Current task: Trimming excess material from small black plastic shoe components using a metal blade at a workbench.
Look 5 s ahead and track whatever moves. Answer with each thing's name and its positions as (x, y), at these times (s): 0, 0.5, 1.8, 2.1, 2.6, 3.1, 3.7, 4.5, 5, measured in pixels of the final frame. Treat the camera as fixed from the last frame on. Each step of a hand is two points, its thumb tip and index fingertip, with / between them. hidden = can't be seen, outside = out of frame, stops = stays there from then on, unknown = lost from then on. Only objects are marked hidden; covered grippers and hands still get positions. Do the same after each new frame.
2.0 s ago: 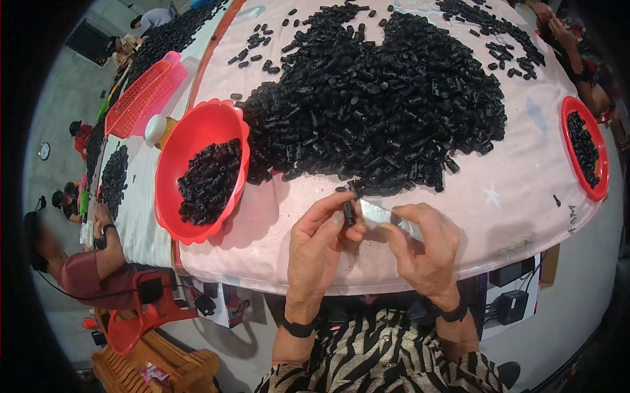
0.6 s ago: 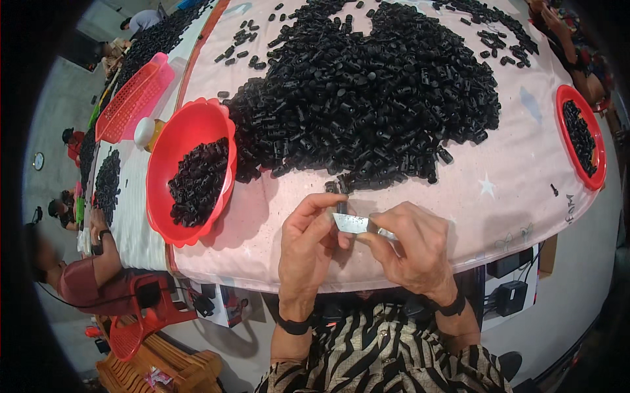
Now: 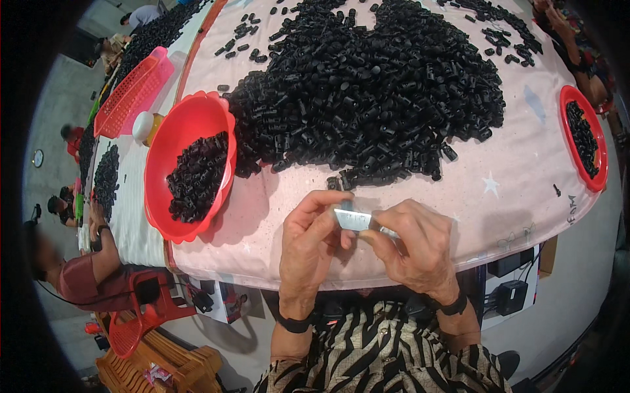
flat metal blade: (363, 222) (362, 225) (363, 225) (362, 225) (385, 207) (390, 204) stops
small black plastic component: (346, 206) (342, 208) (345, 207) (346, 208) (345, 212) (345, 209) (336, 216) hidden hidden
left hand: (331, 209)/(345, 195) (330, 208)/(343, 196) (329, 211)/(343, 194) (330, 211)/(344, 194) (332, 207)/(345, 195) (342, 218)/(345, 197) (326, 213)/(336, 198) (182, 199)/(181, 187) (334, 198)/(328, 180)
right hand: (365, 231)/(381, 220) (365, 234)/(381, 223) (365, 235)/(381, 223) (365, 234)/(380, 223) (384, 219)/(401, 205) (390, 212)/(407, 201) stops

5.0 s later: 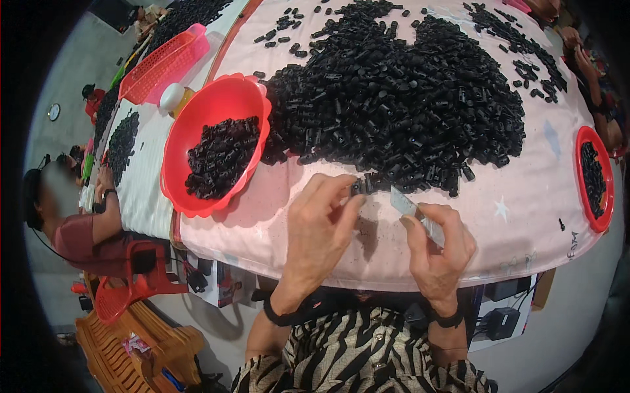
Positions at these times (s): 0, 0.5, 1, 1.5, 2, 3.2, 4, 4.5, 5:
flat metal blade: (411, 210) (414, 211) (411, 208) (410, 210) (408, 210) (388, 224) stops
small black plastic component: (357, 188) (359, 192) (342, 190) (342, 193) (340, 197) (376, 203) stops
left hand: (356, 198)/(353, 180) (361, 203)/(358, 179) (348, 208)/(340, 174) (342, 202)/(343, 182) (334, 197)/(340, 182) (360, 206)/(373, 191) (358, 206)/(369, 190) stops
right hand: (407, 217)/(425, 210) (413, 221)/(427, 212) (408, 219)/(424, 210) (407, 220)/(422, 211) (406, 219)/(421, 211) (385, 233)/(404, 222) stops

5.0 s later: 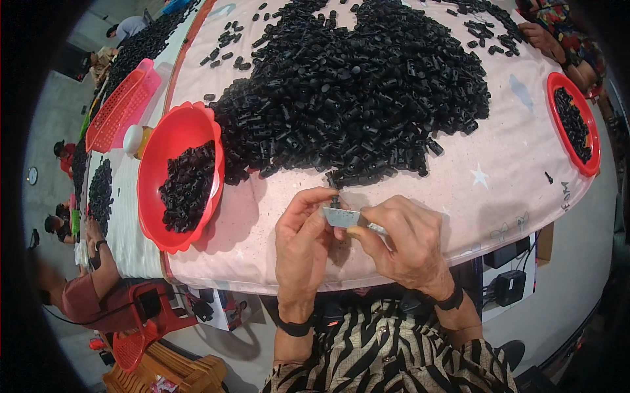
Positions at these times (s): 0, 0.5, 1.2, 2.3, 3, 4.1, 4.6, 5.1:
flat metal blade: (352, 219) (352, 220) (374, 207) (373, 206) (373, 206) (375, 204) (381, 207) (392, 191)
small black plastic component: (335, 202) (335, 204) (330, 205) (326, 212) (331, 210) (301, 210) (314, 213) hidden
left hand: (322, 209)/(330, 191) (323, 209)/(331, 191) (316, 206)/(326, 187) (311, 203)/(324, 192) (318, 207)/(325, 191) (297, 210)/(298, 191) (312, 221)/(305, 199) (266, 212)/(260, 196)
right hand: (353, 229)/(372, 217) (354, 230)/(371, 219) (375, 215)/(394, 202) (374, 215)/(391, 202) (373, 214)/(391, 201) (377, 213)/(391, 200) (379, 215)/(391, 203) (390, 204)/(405, 190)

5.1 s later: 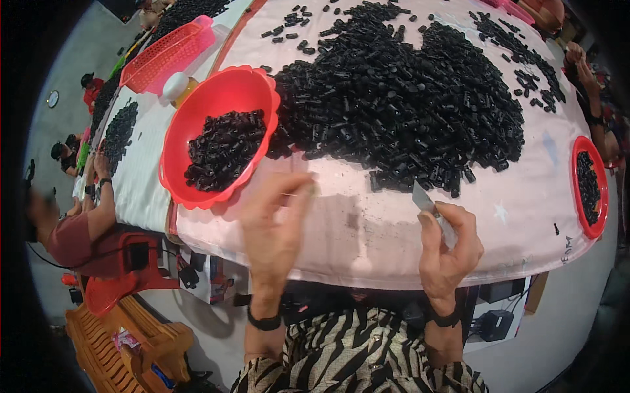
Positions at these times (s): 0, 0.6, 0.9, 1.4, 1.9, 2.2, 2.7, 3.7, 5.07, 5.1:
flat metal blade: (428, 204) (421, 207) (420, 207) (418, 207) (414, 209) (407, 213) (390, 224) (376, 220) stops
small black plastic component: (375, 181) (371, 186) (357, 193) (347, 195) (344, 196) (350, 202) (360, 203) (366, 202) stops
left hand: (309, 192)/(306, 176) (371, 198)/(366, 174) (364, 205)/(353, 180) (358, 211)/(351, 180) (349, 205)/(346, 186) (343, 201)/(348, 186) (346, 200)/(359, 187) (353, 206)/(364, 191) stops
right hand: (423, 216)/(440, 206) (419, 219)/(436, 210) (418, 221)/(435, 210) (414, 218)/(430, 212) (412, 217)/(429, 212) (407, 220)/(422, 212) (389, 233)/(406, 223) (376, 229)/(394, 222) stops

